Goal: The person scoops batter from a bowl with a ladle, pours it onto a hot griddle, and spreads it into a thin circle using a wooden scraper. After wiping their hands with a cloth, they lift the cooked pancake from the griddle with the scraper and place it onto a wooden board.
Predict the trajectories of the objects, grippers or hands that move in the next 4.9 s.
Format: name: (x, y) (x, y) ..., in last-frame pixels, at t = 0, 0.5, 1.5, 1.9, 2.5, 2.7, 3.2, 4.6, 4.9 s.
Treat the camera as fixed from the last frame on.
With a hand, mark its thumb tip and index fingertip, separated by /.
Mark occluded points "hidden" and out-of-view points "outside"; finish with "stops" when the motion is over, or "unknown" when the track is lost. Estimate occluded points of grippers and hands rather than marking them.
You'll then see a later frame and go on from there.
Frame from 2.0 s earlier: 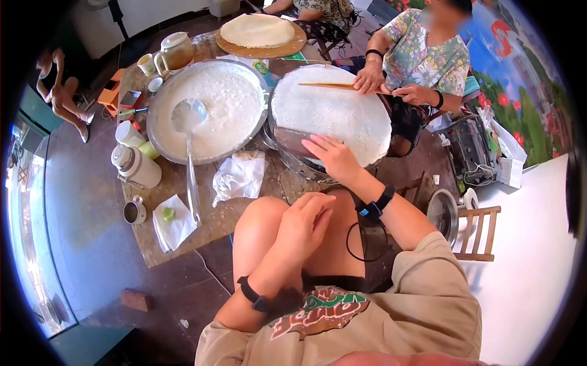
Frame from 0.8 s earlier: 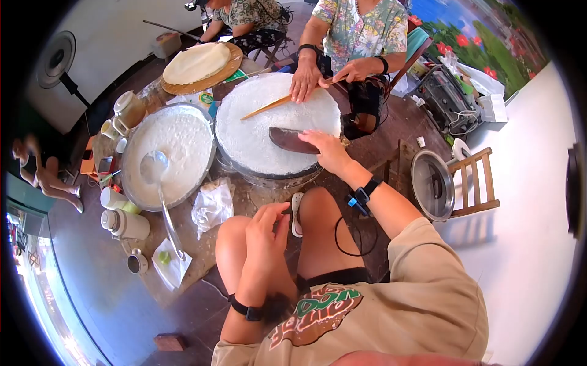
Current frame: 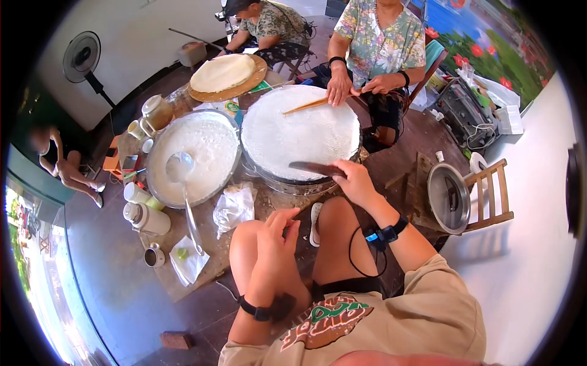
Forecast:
dark wooden scraper: (316, 168) (292, 128) (282, 164) (298, 162) (327, 109) (317, 104) (319, 181) (340, 220) (339, 217)
left hand: (295, 224)/(296, 212) (298, 221)/(298, 208) (299, 222)/(300, 211) (296, 226)/(296, 216) (298, 220)/(299, 208) (295, 224)/(295, 211) (299, 230)/(297, 218) (290, 206)/(286, 194) (285, 207)/(280, 194)
right hand: (337, 177)/(332, 166) (301, 142)/(315, 121) (297, 194)/(283, 162) (312, 170)/(310, 156) (330, 111)/(344, 105) (326, 108)/(323, 100) (341, 189)/(332, 178) (348, 221)/(338, 224) (347, 216)/(342, 224)

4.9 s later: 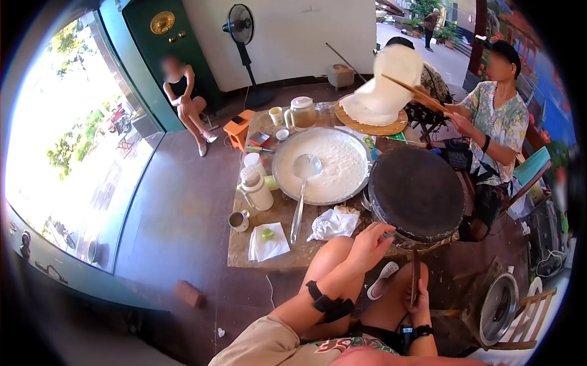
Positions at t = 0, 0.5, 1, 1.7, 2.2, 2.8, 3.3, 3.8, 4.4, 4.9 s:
left hand: (391, 240)/(393, 229) (390, 240)/(392, 230) (391, 242)/(393, 233) (392, 242)/(393, 235) (393, 245)/(395, 236) (337, 157)/(263, 81) (360, 56)/(278, 6) (263, 33)/(181, 16) (365, 65)/(321, 6) (389, 191)/(390, 168)

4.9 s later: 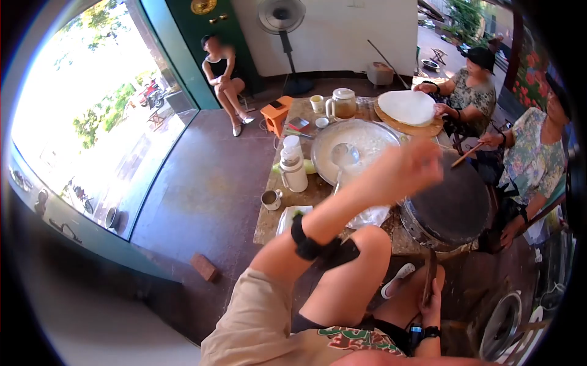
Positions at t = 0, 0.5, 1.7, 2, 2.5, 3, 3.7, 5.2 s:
dark wooden scraper: (429, 276) (430, 276) (431, 277) (430, 278) (430, 280) (431, 278) (416, 274) (374, 166)
metal ladle: (339, 178) (339, 178) (337, 112) (342, 101) (361, 162) (348, 158) (351, 178) (354, 174)
left hand: (432, 176)/(434, 156) (327, 143)/(324, 134) (318, 128)/(332, 138) (323, 123)/(336, 129) (348, 178)/(353, 185) (338, 187)/(335, 185) (342, 186)/(343, 194) (354, 182)/(352, 183)
right hand: (435, 281)/(427, 280) (438, 280)/(431, 275) (438, 282)/(431, 277) (437, 283)/(430, 277) (437, 284)/(430, 279) (439, 281)/(432, 277) (426, 277)/(425, 268) (377, 163)/(384, 165)

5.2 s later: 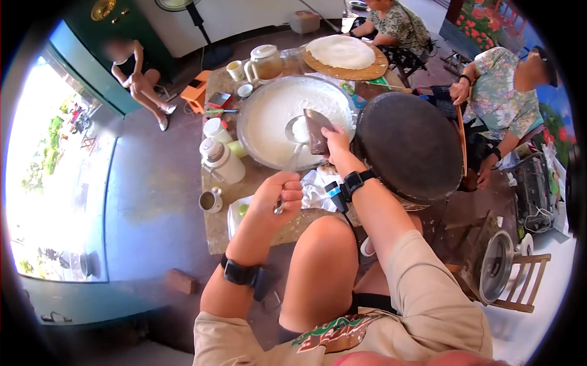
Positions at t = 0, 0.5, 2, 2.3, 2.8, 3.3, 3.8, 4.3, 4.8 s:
dark wooden scraper: (317, 131) (319, 128) (333, 110) (330, 111) (327, 109) (303, 123) (307, 137) (326, 109) (327, 94)
metal ladle: (294, 156) (309, 140) (277, 129) (274, 125) (272, 123) (285, 119) (274, 112) (253, 122) (253, 143)
left hand: (297, 173)/(294, 176) (301, 159)/(304, 161) (218, 156)/(245, 167) (212, 155)/(239, 167) (210, 149)/(240, 157) (234, 149)/(262, 152) (227, 141)/(255, 145) (231, 145)/(245, 148) (238, 164)/(247, 168)
right hand: (321, 128)/(329, 125) (320, 132)/(324, 136) (342, 105)/(341, 105) (336, 107)/(336, 110) (331, 103)/(332, 109) (308, 121)/(306, 124) (314, 130)/(316, 132) (336, 108)/(343, 102) (337, 92)/(345, 84)

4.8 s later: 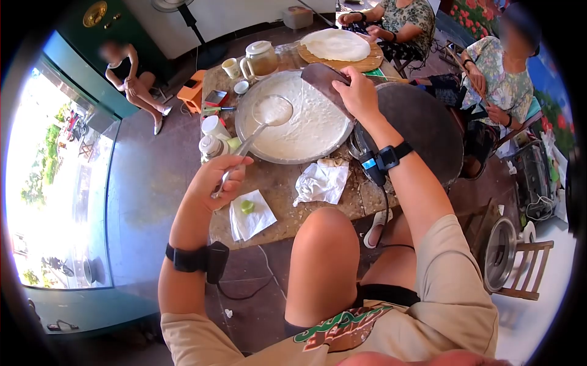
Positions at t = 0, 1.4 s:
dark wooden scraper: (325, 85) (342, 107)
metal ladle: (252, 136) (269, 132)
left hand: (237, 158)/(247, 162) (245, 155)/(261, 157)
right hand: (334, 82)/(343, 74) (354, 114)/(361, 104)

